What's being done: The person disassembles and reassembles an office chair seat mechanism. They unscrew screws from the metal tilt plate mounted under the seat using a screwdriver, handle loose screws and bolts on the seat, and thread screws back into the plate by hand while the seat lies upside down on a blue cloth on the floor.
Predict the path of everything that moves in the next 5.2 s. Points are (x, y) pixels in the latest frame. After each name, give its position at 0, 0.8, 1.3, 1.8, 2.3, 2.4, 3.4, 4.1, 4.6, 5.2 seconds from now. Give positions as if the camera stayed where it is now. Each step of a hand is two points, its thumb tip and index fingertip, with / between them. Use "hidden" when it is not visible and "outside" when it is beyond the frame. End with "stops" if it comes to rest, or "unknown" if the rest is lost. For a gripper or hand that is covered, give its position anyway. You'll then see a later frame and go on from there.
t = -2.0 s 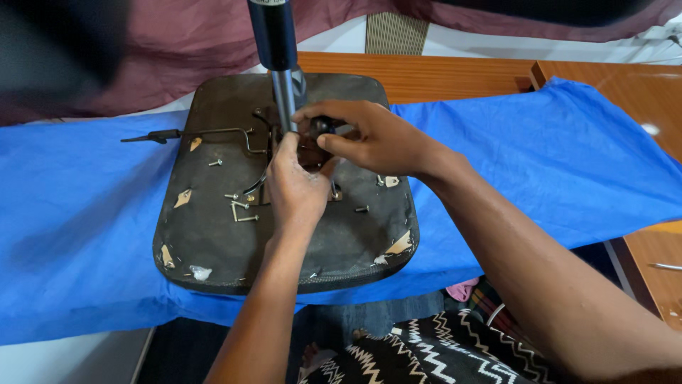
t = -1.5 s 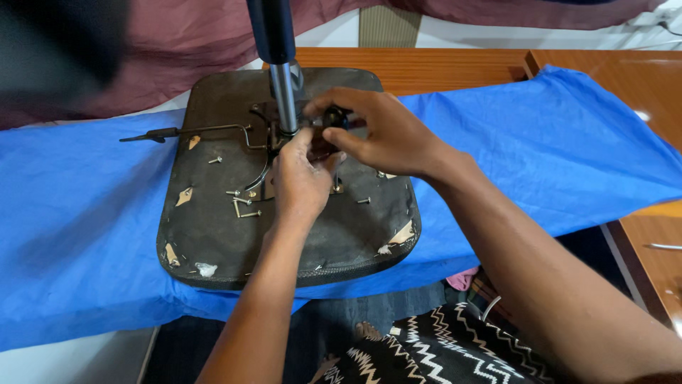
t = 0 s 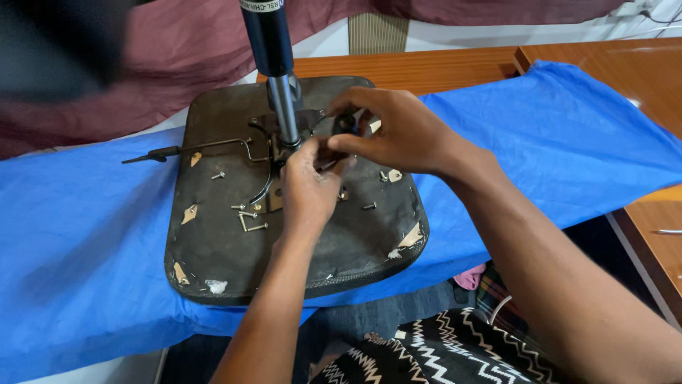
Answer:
right hand: (334, 146)/(333, 112) (319, 147)/(329, 124) (329, 143)/(340, 115) (332, 147)/(354, 121) (335, 148)/(345, 119) (334, 148)/(355, 118) (337, 143)/(348, 119) (337, 148)/(340, 112) (345, 143)/(349, 117) (337, 144)/(348, 118)

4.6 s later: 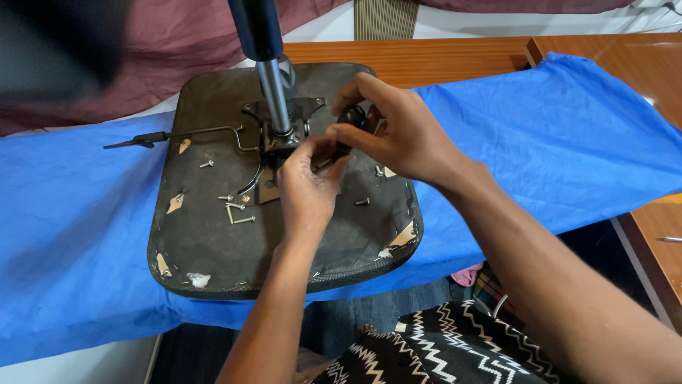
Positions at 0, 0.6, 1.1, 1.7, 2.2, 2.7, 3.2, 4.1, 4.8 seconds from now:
black-handled screwdriver: (346, 139) (343, 138) (341, 137) (333, 142) (335, 143) (338, 145) (344, 141) (346, 146) (345, 137)
left hand: (350, 155)/(336, 135) (351, 157)/(335, 144) (345, 155)/(330, 134) (342, 161)/(326, 145) (346, 160)/(331, 137) (345, 161)/(335, 146) (349, 161)/(341, 145) stops
right hand: (334, 134)/(339, 106) (326, 136)/(339, 107) (327, 125)/(342, 108) (315, 137)/(336, 112) (328, 137)/(326, 112) (334, 144)/(323, 123) (344, 138)/(334, 116) (332, 136)/(356, 116) (332, 124)/(340, 113)

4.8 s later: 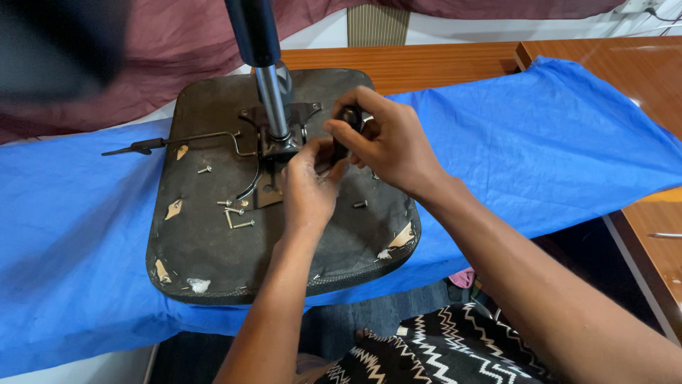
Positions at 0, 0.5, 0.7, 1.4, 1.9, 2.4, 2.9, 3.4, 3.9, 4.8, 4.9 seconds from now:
right hand: (331, 128)/(338, 117) (334, 130)/(343, 109) (335, 130)/(337, 108) (343, 123)/(330, 89) (339, 124)/(334, 96) (327, 124)/(336, 106) (326, 124)/(332, 105) (328, 129)/(338, 99) (337, 128)/(330, 114) (331, 129)/(332, 97) (337, 124)/(324, 113)

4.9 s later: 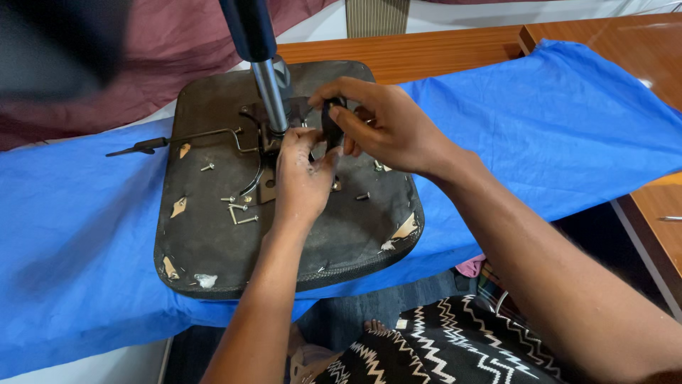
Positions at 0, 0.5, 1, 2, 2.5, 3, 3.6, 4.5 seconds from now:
black-handled screwdriver: (334, 132) (339, 130) (338, 131) (329, 136) (336, 131) (338, 132) (349, 126) (348, 133)
left hand: (339, 149)/(328, 133) (339, 150)/(332, 137) (341, 148)/(321, 125) (344, 147)/(312, 121) (347, 150)/(313, 112) (342, 147)/(320, 115) (347, 145)/(328, 115) (356, 149)/(328, 118)
right hand: (330, 117)/(317, 105) (330, 122)/(321, 100) (323, 135)/(326, 106) (318, 136)/(317, 113) (327, 120)/(321, 98) (337, 116)/(324, 103) (355, 112)/(342, 86) (329, 114)/(344, 99)

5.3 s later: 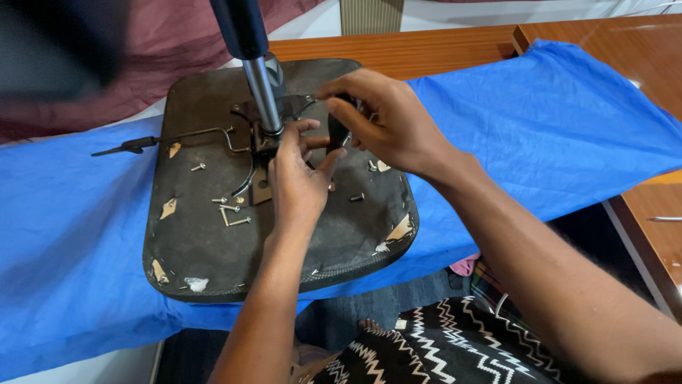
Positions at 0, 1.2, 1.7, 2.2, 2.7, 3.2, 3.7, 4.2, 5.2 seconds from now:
black-handled screwdriver: (338, 130) (330, 129) (328, 128) (327, 128) (324, 126) (325, 131) stops
left hand: (342, 152)/(318, 124) (335, 147)/(310, 116) (333, 142)/(311, 112) (337, 142)/(305, 118) (334, 143)/(305, 117) stops
right hand: (332, 109)/(324, 94) (329, 113)/(313, 90) (317, 111)/(308, 87) (307, 111)/(320, 93) (310, 108)/(313, 75) (310, 125)/(316, 93) (315, 114)/(315, 95) (318, 122)/(328, 99) (313, 127)/(320, 101)

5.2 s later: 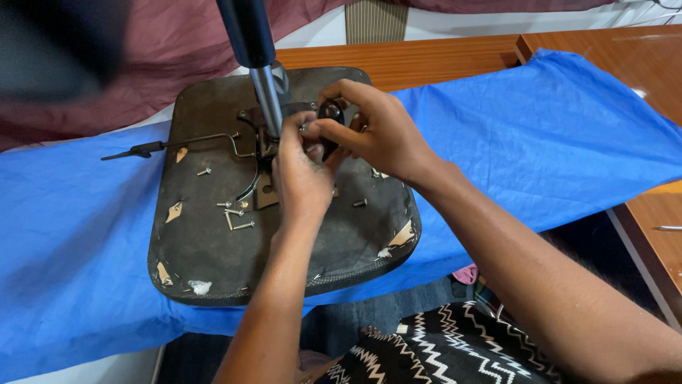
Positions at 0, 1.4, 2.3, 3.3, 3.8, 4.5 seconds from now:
right hand: (318, 131)/(325, 106) (335, 120)/(323, 91) (326, 121)/(328, 100) (336, 118)/(334, 99) (333, 118)/(329, 99) (322, 116)/(324, 82)

